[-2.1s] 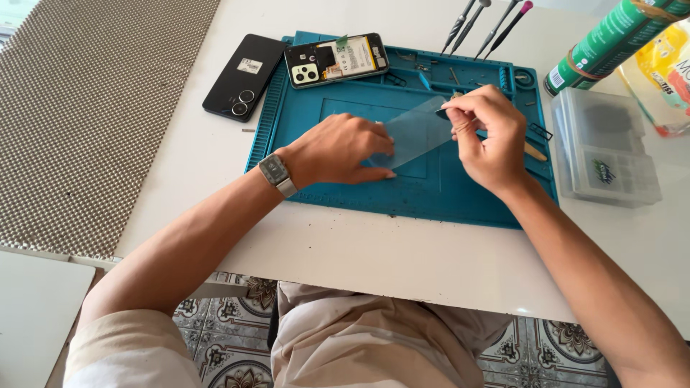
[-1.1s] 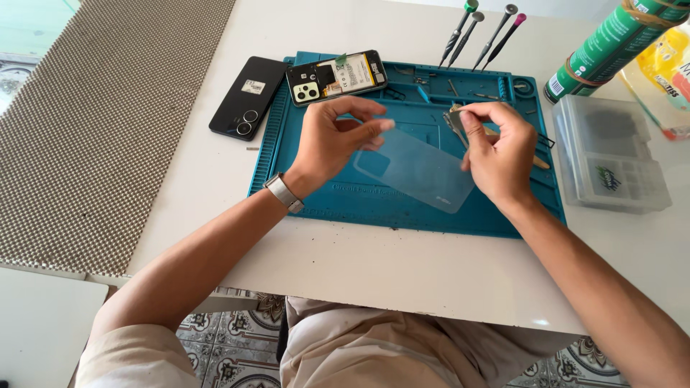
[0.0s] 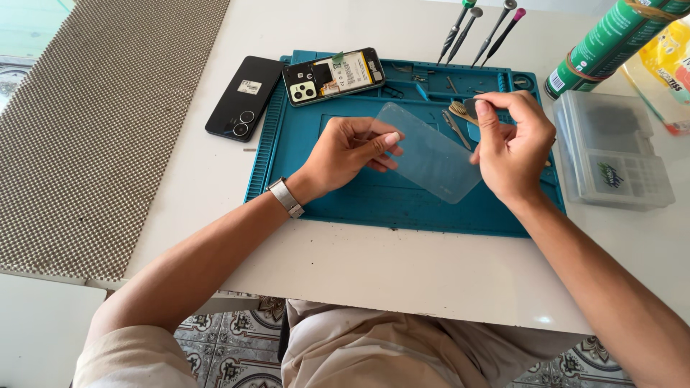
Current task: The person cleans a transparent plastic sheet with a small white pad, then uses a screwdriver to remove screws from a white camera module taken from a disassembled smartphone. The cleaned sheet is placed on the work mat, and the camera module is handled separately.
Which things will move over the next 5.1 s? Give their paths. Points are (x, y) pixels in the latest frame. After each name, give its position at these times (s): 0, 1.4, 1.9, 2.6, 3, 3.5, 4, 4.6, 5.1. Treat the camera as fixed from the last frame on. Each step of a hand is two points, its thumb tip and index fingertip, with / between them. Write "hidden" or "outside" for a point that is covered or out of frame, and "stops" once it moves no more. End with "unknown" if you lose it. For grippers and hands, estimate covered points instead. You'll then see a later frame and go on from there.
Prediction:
transparent plastic phone back sheet: (425, 154) (391, 151) (387, 154) (388, 154) (388, 153) (391, 154) (391, 154) (393, 152) (395, 147)
small whitish scraper pad: (471, 106) (458, 107) (431, 139) (435, 156) (437, 158) (435, 163) (433, 157) (413, 168) (418, 159)
left hand: (392, 137)/(401, 139) (365, 146)/(376, 143) (367, 164)/(367, 129) (374, 174)/(366, 131) (375, 174)/(386, 147) (376, 173)/(388, 147) (375, 172)/(385, 147) (386, 184)/(386, 156) (392, 169)/(393, 163)
right hand: (479, 101)/(476, 101) (467, 108)/(465, 108) (437, 141)/(435, 137) (436, 157)/(436, 152) (443, 153)/(439, 152) (435, 159)/(436, 158) (431, 152)/(432, 149) (411, 164)/(414, 163) (419, 154)/(422, 152)

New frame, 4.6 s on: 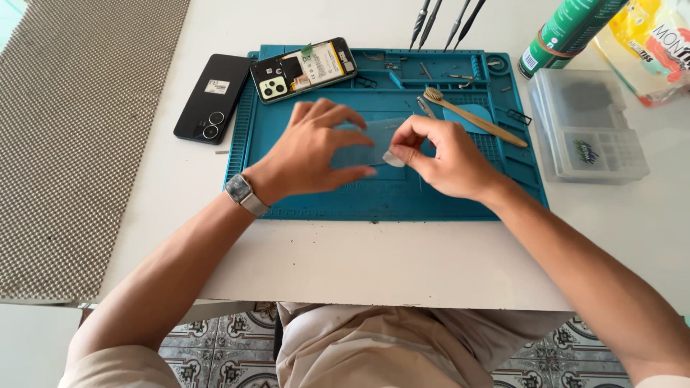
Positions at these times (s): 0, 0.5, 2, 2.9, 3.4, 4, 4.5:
transparent plastic phone back sheet: (372, 143) (373, 138) (380, 147) (374, 139) (338, 177) (339, 176) (358, 168)
small whitish scraper pad: (394, 158) (398, 149) hidden hidden (445, 122) stops
left hand: (368, 177)/(366, 148) (372, 161)/(373, 155) (364, 150)/(374, 135) (332, 94)/(335, 91) (256, 46)/(240, 59) (294, 103)/(266, 38) (294, 104)/(279, 43)
right hand: (392, 155)/(395, 153) (398, 144)/(402, 142) (419, 122)/(421, 127) (416, 125)/(420, 125) (368, 205)/(366, 185) (369, 205)/(364, 185) (387, 167)/(389, 163)

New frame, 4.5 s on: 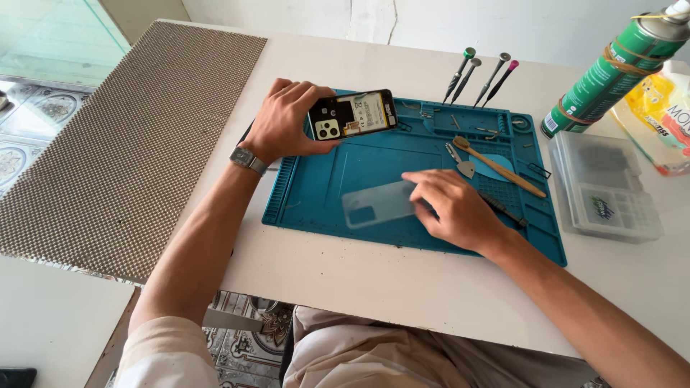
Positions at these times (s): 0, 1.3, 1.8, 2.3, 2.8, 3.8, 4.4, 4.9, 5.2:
transparent plastic phone back sheet: (388, 202) (453, 135) (466, 132) stops
disassembled smartphone with exposed battery: (351, 115) (364, 174) (399, 241) (401, 243) (402, 243) (378, 150) (386, 142) stops
white camera module: (327, 129) (359, 132) (416, 196) (414, 200) (414, 198) (452, 163) (528, 118) (451, 156) (426, 168)
left hand: (337, 144)/(332, 96) (344, 101)/(403, 104) (403, 163)/(443, 195) (401, 165)/(438, 179) (400, 164)/(437, 177) (349, 117)/(359, 91) (362, 168)/(354, 112) (403, 173)/(400, 128) (416, 175)/(419, 169)
right hand: (413, 204)/(415, 200) (431, 167)/(454, 135) (411, 215)/(423, 178) (409, 218)/(417, 187) (410, 216)/(414, 185) (440, 168)/(448, 152) (518, 120)/(528, 108) (445, 170)/(455, 150) (437, 175)/(441, 160)

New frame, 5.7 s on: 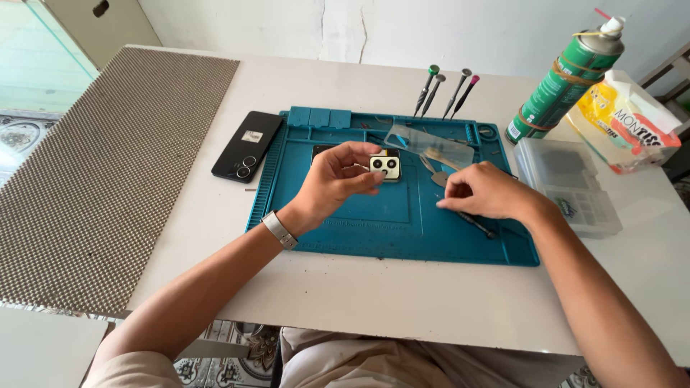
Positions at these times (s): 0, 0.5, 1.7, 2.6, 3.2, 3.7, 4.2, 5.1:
white camera module: (385, 167) (386, 166) (378, 195) (376, 196) (375, 196) (373, 197) (376, 190) (370, 190)
dark precision screwdriver: (470, 220) (435, 178) (424, 202) (424, 199) (425, 201) (423, 209) (425, 202) (420, 204)
left hand: (377, 177)/(381, 155) (374, 176)/(380, 154) (376, 191)/(383, 182) (373, 191)/(377, 183) (372, 192)/(378, 182) (369, 193)/(371, 188) (369, 196)/(369, 186) (366, 191)/(373, 182)
right hand: (439, 208)/(453, 204) (432, 156)/(425, 157) (405, 198)/(394, 191) (402, 194)/(392, 200) (401, 195)/(394, 202) (398, 208)/(391, 212) (401, 200)/(391, 200) (396, 202)/(390, 193)

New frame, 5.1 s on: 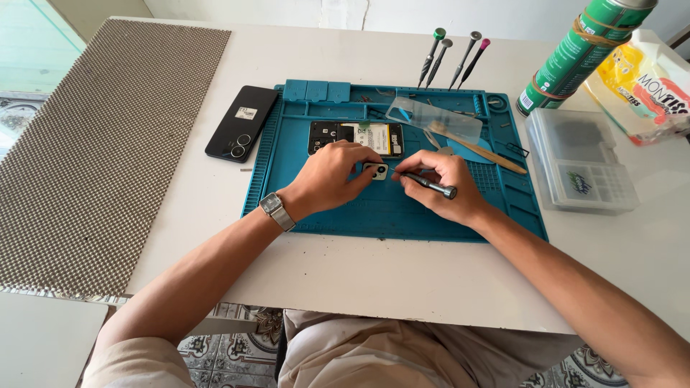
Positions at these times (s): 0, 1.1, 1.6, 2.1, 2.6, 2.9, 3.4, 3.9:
right hand: (403, 182)/(396, 173) (401, 183)/(397, 183) (400, 184)/(398, 185) (397, 183)/(398, 186) (398, 179)/(400, 186) (398, 179)/(400, 188) (401, 172)/(402, 176) (403, 172)/(398, 169)

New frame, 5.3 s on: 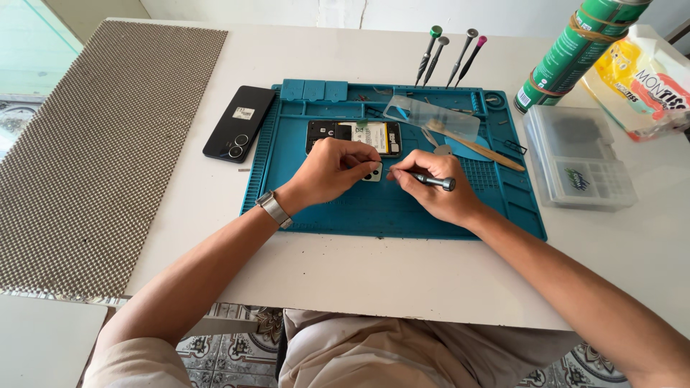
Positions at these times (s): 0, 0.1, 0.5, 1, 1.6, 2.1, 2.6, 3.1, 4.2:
dark precision screwdriver: (429, 180) (427, 184) (423, 185) (426, 182) (433, 179) (430, 180) (428, 181) (429, 182) (421, 191)
left hand: (374, 167)/(378, 159) (377, 167)/(380, 159) (377, 167)/(379, 158) (366, 162)/(378, 140) (368, 170)/(385, 157) (376, 174)/(380, 166) stops

